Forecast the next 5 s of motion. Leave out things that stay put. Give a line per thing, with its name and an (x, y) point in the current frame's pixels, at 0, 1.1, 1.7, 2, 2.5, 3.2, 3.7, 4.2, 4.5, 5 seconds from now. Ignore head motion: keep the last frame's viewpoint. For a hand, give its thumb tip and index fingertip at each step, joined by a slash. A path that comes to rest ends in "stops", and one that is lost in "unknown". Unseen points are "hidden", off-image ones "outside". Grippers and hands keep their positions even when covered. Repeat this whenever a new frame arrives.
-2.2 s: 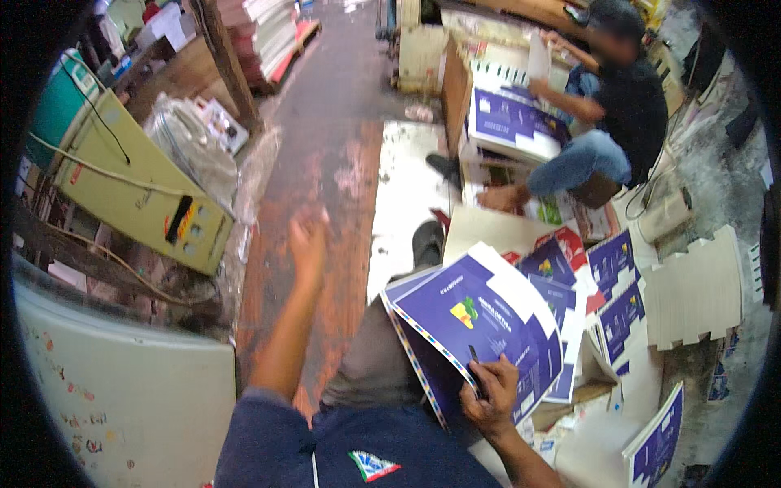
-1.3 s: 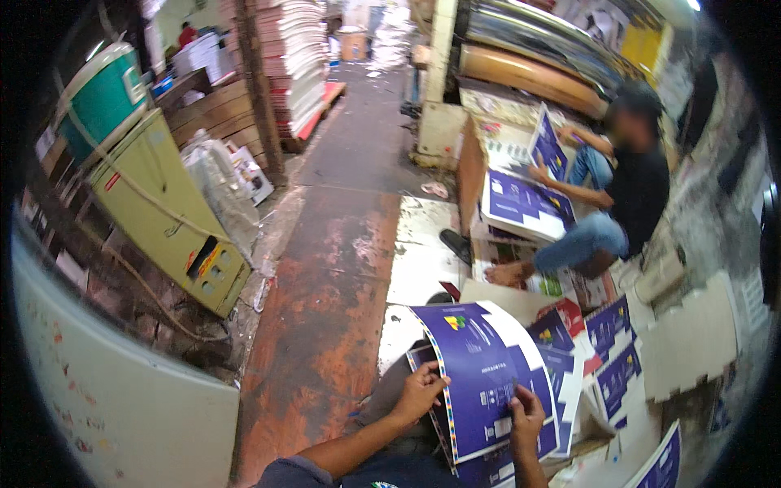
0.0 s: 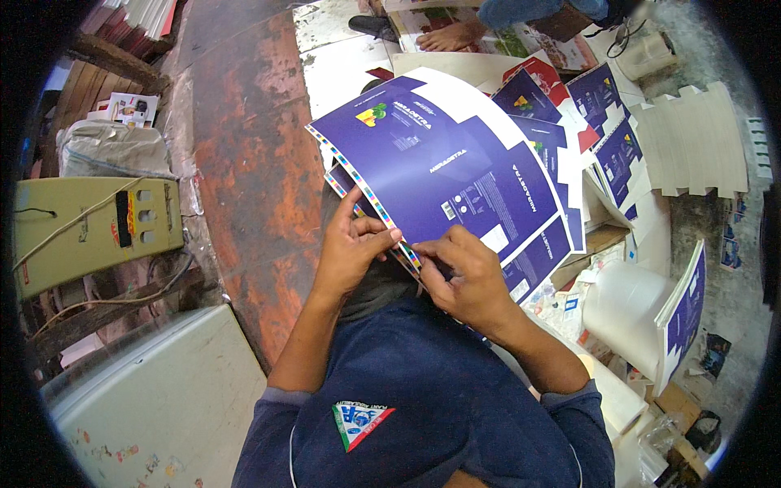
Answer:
purple printed packaging sheet: (437, 177) (438, 183) (448, 182) (448, 182) (443, 182) (446, 180) (428, 169) (497, 152) (541, 137) (481, 124)
thin dark cutter blade: (412, 249) hidden (478, 265) (472, 269) (478, 267) (486, 271) hidden hidden hidden hidden
left hand: (398, 232)/(363, 188) (402, 230)/(368, 183) (403, 225)/(369, 183) (403, 232)/(365, 185) (403, 240)/(367, 187) (358, 183)/(334, 152) (342, 167)/(325, 145) (363, 163)/(358, 139) (376, 148)/(377, 129) (376, 140)/(370, 120)
right hand: (429, 263)/(425, 250) (453, 313)/(449, 299) (483, 299)/(476, 280) (474, 302)/(468, 282) (479, 299)/(473, 281) (484, 303)/(479, 286) (509, 297)/(522, 260) (575, 259)/(566, 236) (636, 273)/(620, 247) (658, 270)/(662, 260)

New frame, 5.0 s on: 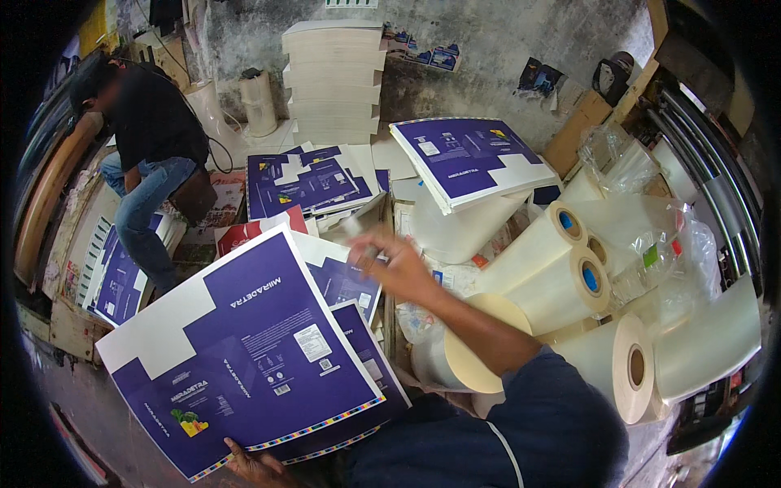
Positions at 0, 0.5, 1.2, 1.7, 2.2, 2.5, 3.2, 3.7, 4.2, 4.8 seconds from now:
purple printed packaging sheet: (234, 360) (233, 356) (243, 354) (241, 346) (247, 347) (248, 344) (231, 350) (241, 348) (229, 351) (231, 349)
left hand: (226, 441)/(216, 432) (221, 441)/(217, 427) (235, 424)/(218, 419) (238, 426)/(219, 422) (237, 427)/(221, 422) (243, 424)/(227, 420) (242, 422)/(223, 418) (239, 426)/(221, 424) (235, 427)/(223, 420) (233, 425)/(224, 417)
right hand: (355, 256)/(352, 243) (449, 183)/(486, 165) (455, 176)/(487, 158) (457, 177)/(489, 160) (454, 178)/(487, 163) (454, 173)/(484, 159) (463, 166)/(489, 153) (448, 164)/(458, 152) (356, 266)/(341, 273) (329, 317)/(319, 306)

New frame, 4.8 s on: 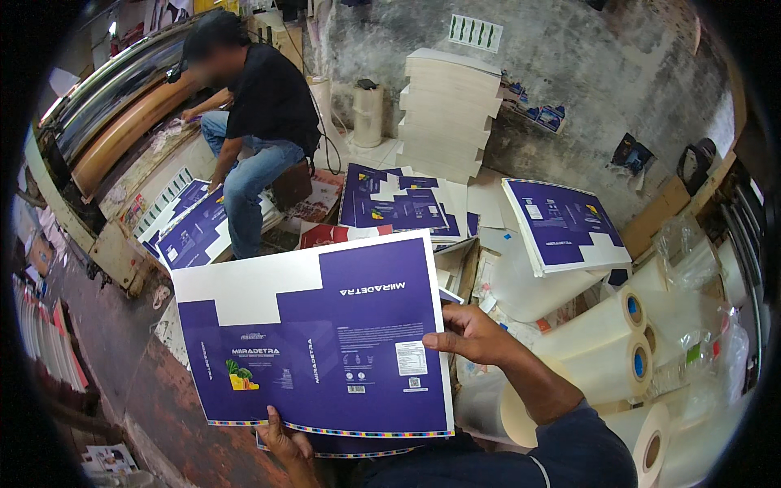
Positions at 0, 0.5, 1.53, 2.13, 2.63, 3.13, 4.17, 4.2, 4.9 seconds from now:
purple printed packaging sheet: (311, 342) (311, 335) (594, 233) (578, 226) stops
purple printed packaging sheet: (354, 447) (354, 447) (354, 447) (333, 392) (342, 389) stops
left hand: (270, 407)/(262, 395) (265, 406)/(254, 393) (241, 428)/(224, 420) (265, 435)/(255, 434) (260, 441)/(253, 439) (260, 438)/(254, 438) (262, 438)/(256, 439) (262, 438)/(257, 439) (251, 427)/(257, 431)
right hand: (427, 341)/(413, 329) (422, 339)/(411, 331) (574, 242)/(559, 239) (425, 342)/(431, 340) (425, 335)/(429, 333) (427, 331)/(430, 335) (430, 331)/(432, 332) stops

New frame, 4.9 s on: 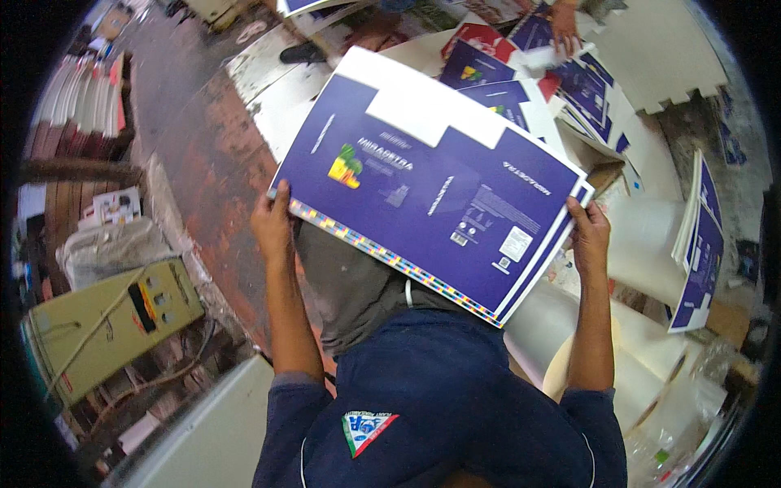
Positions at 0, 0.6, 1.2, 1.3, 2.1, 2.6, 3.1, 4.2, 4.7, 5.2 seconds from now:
purple printed packaging sheet: (433, 189) (412, 184) (421, 191) (417, 195) (413, 185) (415, 187) (428, 197) (418, 195) (407, 200) (412, 196)
purple printed packaging sheet: (442, 207) hidden hidden hidden hidden hidden (549, 247) stops
thin dark cutter blade: hidden hidden (460, 261) (435, 271) (417, 280) hidden hidden (465, 276) (484, 296) (487, 299)
left hand: (283, 182)/(287, 191) (401, 248)/(367, 216) (405, 265)/(387, 230) (405, 264)/(387, 231) (406, 267)/(388, 239) (406, 267)/(386, 239) (408, 264)/(388, 237) (364, 241)/(338, 211) (244, 172)/(228, 156) (159, 168)/(159, 166)
right hand: (573, 199)/(569, 196) (564, 208)/(561, 209) (480, 267)/(472, 248) (455, 280)/(445, 265) (438, 289)/(427, 279) (453, 310)/(446, 300) (500, 335)/(487, 316) (477, 307)/(470, 288) (495, 318)/(485, 305) (503, 324)/(491, 310)

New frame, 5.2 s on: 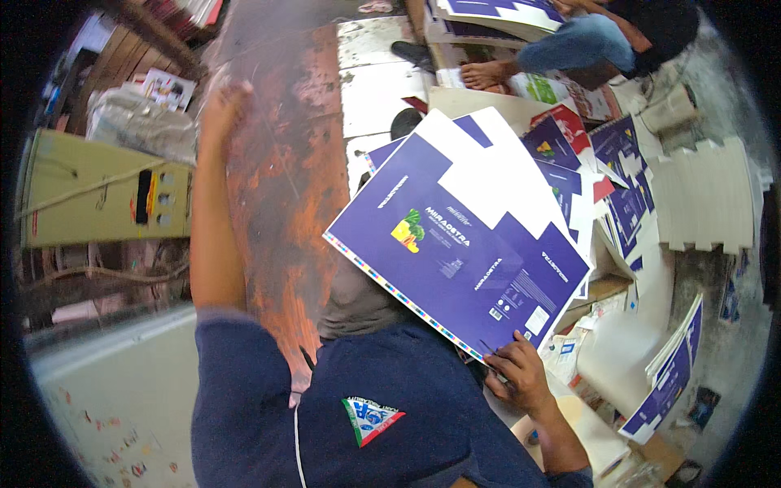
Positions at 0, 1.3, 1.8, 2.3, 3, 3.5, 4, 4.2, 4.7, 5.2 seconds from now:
purple printed packaging sheet: (470, 244) (612, 266) (678, 395) (668, 398) stops
purple printed packaging sheet: (390, 152) (390, 152) (467, 232) (466, 233) (479, 241) (533, 220) (537, 188) (503, 139) (400, 105) (312, 125)
left hand: (249, 92)/(246, 90) (474, 155)/(474, 137) (394, 169)/(395, 164) (428, 296)/(422, 298) (454, 285)/(454, 274) (518, 261)/(512, 255) (516, 153)/(511, 153) (474, 107)/(473, 107) (351, 83)/(351, 80) (243, 129)/(243, 120)
right hand: (491, 374)/(489, 360) (617, 381)/(632, 356) (664, 405)/(668, 390) (661, 405)/(665, 385) (609, 305)/(609, 296) (613, 303)/(605, 293) (600, 301)/(586, 292) (587, 292)/(578, 285) (502, 135)/(496, 124) (467, 116)/(458, 107)

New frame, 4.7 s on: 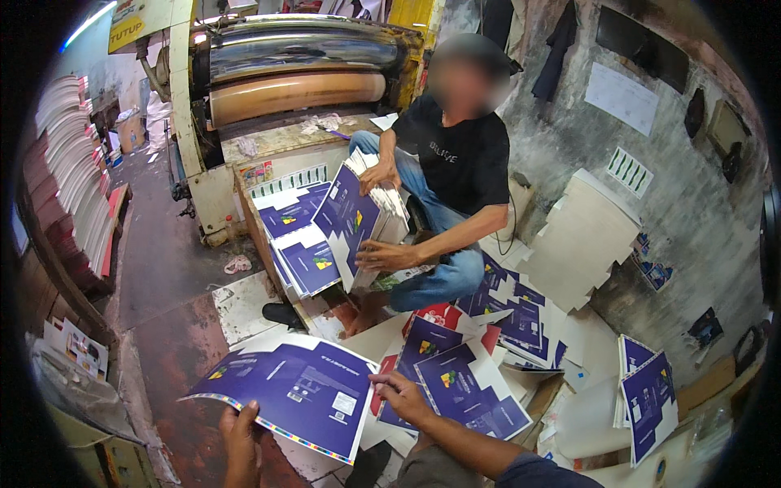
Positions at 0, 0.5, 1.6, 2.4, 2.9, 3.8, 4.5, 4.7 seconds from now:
purple printed packaging sheet: (293, 388) (232, 428) (227, 438) (211, 426) (201, 406) (159, 395) (210, 436) (323, 436)
left hand: (252, 405)/(250, 396) (193, 454)/(184, 440) (179, 433)/(181, 432) (162, 437)/(164, 433) (143, 440)/(148, 437) (110, 461)/(113, 455) outside/(154, 476) outside
right hand: (381, 386)/(373, 377) (347, 384)/(337, 377) (425, 468)/(422, 468) (456, 408)/(447, 409) (461, 395)/(453, 383) outside/(287, 480) (426, 405)/(415, 389) (520, 365)/(516, 345)

